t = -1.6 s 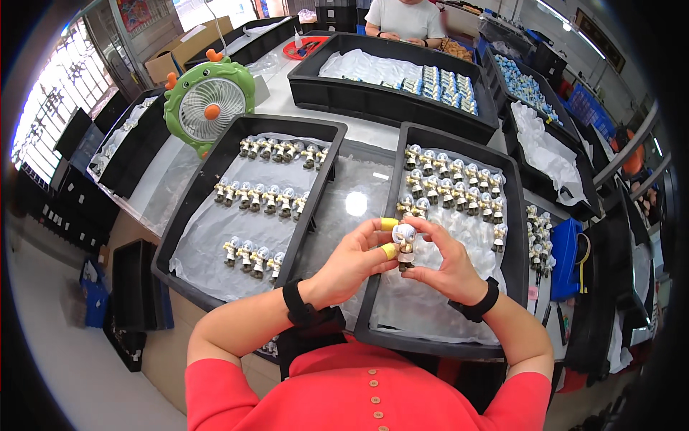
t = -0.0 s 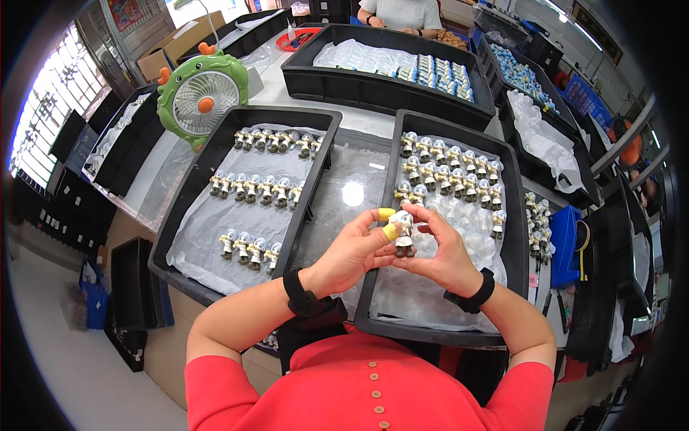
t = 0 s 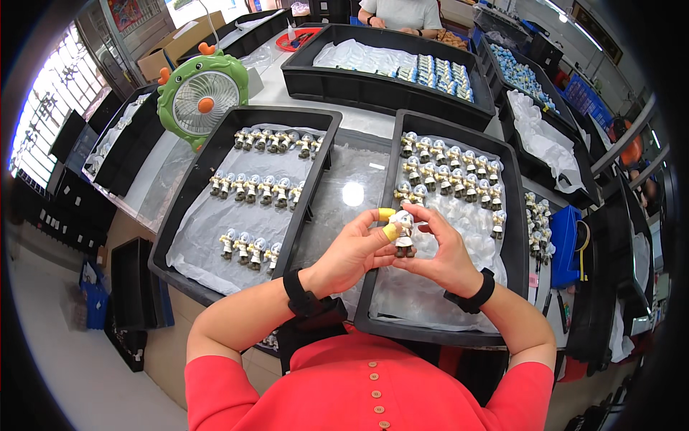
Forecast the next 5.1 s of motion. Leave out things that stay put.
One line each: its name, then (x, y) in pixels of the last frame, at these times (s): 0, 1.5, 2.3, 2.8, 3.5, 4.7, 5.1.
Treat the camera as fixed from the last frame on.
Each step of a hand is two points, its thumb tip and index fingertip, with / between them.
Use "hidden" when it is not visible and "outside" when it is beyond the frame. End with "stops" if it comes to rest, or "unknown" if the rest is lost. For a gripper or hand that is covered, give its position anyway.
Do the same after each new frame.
left hand: (390, 223)/(397, 217) (391, 225)/(403, 214) (395, 230)/(407, 230) (396, 234)/(414, 231) (407, 252)/(420, 228) (383, 213)/(418, 225) (377, 213)/(414, 228)
right hand: (400, 263)/(407, 207) (406, 259)/(410, 207) (405, 256)/(411, 212) (409, 258)/(418, 202) (403, 262)/(417, 205) (399, 278)/(405, 216) (397, 278)/(401, 217)

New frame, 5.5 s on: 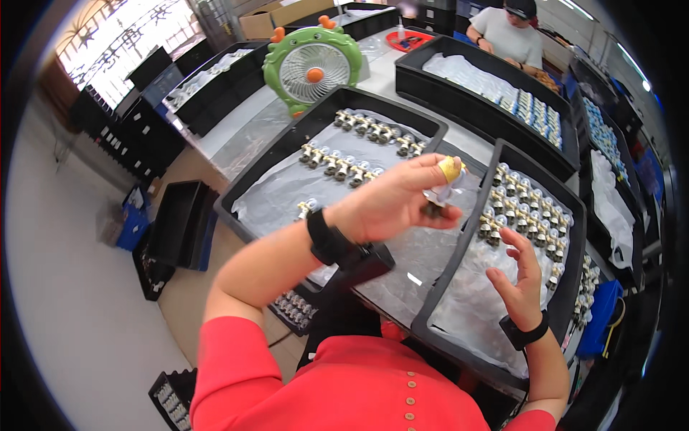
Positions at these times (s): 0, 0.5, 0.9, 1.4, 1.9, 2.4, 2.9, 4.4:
white-haired figurine in white and gold: (437, 196) (290, 187) (293, 199) (301, 187) (296, 192) (292, 196) (288, 200) (292, 204)
left hand: (447, 162)/(462, 173) (308, 193)/(298, 186) (292, 203)/(301, 188) (295, 196)/(293, 185) (310, 180)/(312, 151) (311, 174)/(307, 147) (284, 200)/(290, 190) (480, 250)/(484, 228)
right hand: (490, 274)/(506, 232) (494, 267)/(500, 239) (496, 264)/(498, 245) (495, 265)/(495, 250) (493, 265)/(494, 251) (493, 266)/(493, 252) (492, 267)/(491, 255) (496, 249)/(510, 215)

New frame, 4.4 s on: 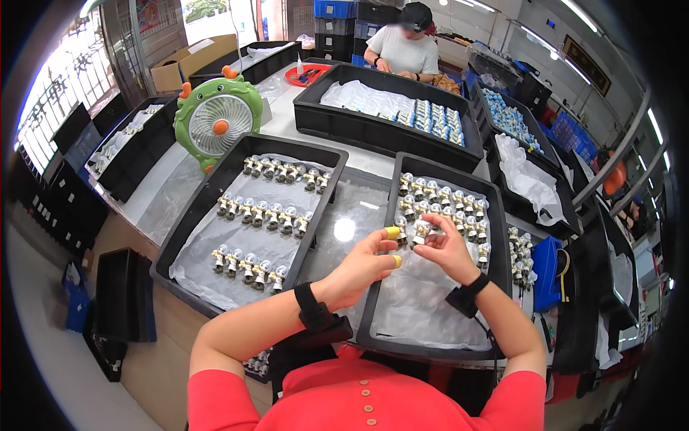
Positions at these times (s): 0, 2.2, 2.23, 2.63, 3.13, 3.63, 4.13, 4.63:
white-haired figurine in white and gold: (421, 232) (404, 255) (405, 255) (408, 256) (405, 255) (407, 255) (406, 262) (408, 262)
left hand: (400, 257)/(399, 237) (402, 265)/(402, 235) (402, 265)/(402, 235) (398, 254)/(406, 236) (394, 251)/(403, 237) (395, 253)/(406, 244) (409, 274)/(410, 245) (400, 258)/(409, 239)
right hand: (417, 251)/(423, 219) (404, 280)/(427, 222) (404, 280)/(427, 222) (405, 282)/(433, 218) (400, 286)/(429, 216) (402, 283)/(428, 217) (401, 282)/(413, 239) (397, 287)/(427, 224)

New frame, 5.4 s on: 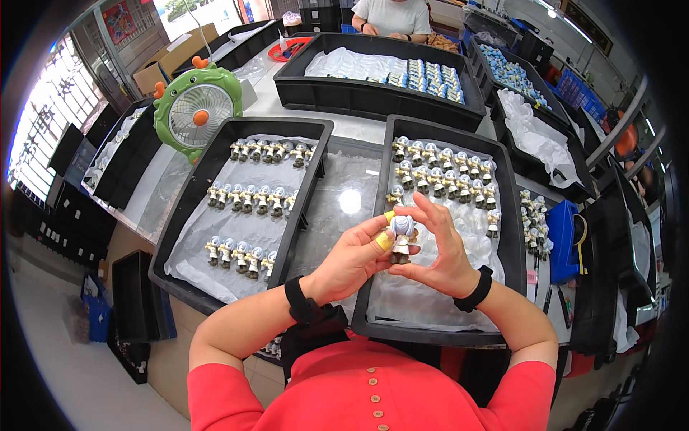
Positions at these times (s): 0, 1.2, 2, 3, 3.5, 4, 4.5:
white-haired figurine in white and gold: (402, 239) (399, 235) (392, 224) (196, 249) stops
left hand: (390, 230)/(406, 216) (389, 229)/(398, 211) (395, 219)/(396, 202) (204, 245)/(213, 226) (202, 247)/(210, 232) (195, 250)/(205, 220) (363, 282)/(380, 259)
right hand: (395, 270)/(416, 193) (397, 270)/(402, 210) (413, 249)/(416, 203) (419, 238)/(415, 226) (421, 232)/(418, 224) (431, 216)/(429, 210) (413, 204)/(417, 183)

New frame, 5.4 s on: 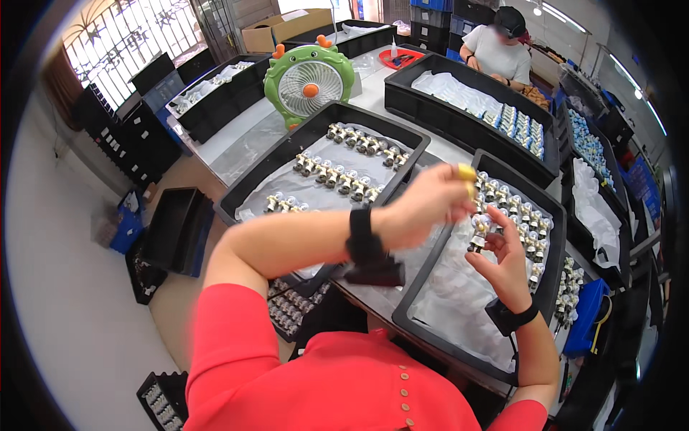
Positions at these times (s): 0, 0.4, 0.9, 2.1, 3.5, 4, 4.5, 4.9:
white-haired figurine in white and gold: (479, 234) (486, 232) (462, 250) (459, 255) stops
left hand: (471, 172)/(472, 159) (467, 245)/(467, 237) (450, 241)/(454, 245) (457, 248)/(465, 244) (456, 254)/(465, 243) (448, 247)/(460, 239) stops
right hand: (470, 257)/(488, 210) (476, 257)/(497, 209) (456, 276)/(475, 227) (453, 280)/(475, 231) (451, 279)/(477, 226) stops

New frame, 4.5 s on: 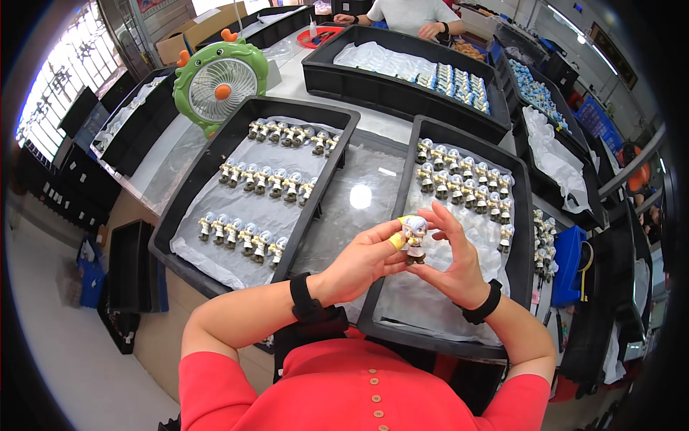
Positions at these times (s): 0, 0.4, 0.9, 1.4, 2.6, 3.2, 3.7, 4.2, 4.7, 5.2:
white-haired figurine in white and gold: (415, 239) (413, 239) (414, 240) (415, 238) (410, 237) (418, 237) (417, 239) (418, 248) (407, 255) (409, 254)
left hand: (401, 234)/(415, 221) (400, 232)/(415, 220) (398, 231)/(417, 223) (400, 230)/(416, 219) (403, 231)/(405, 216) (416, 255)/(419, 220) (411, 243)/(416, 217) (409, 234)/(428, 225) (408, 242)/(432, 234) (389, 217)/(427, 235)
right hand: (414, 269)/(436, 203) (413, 269)/(435, 203) (413, 271)/(436, 203) (414, 270)/(433, 203) (411, 272)/(422, 218) (419, 256)/(436, 213) (412, 262)/(441, 209) (405, 273)/(437, 212) (398, 289)/(428, 210) (398, 291)/(408, 226)

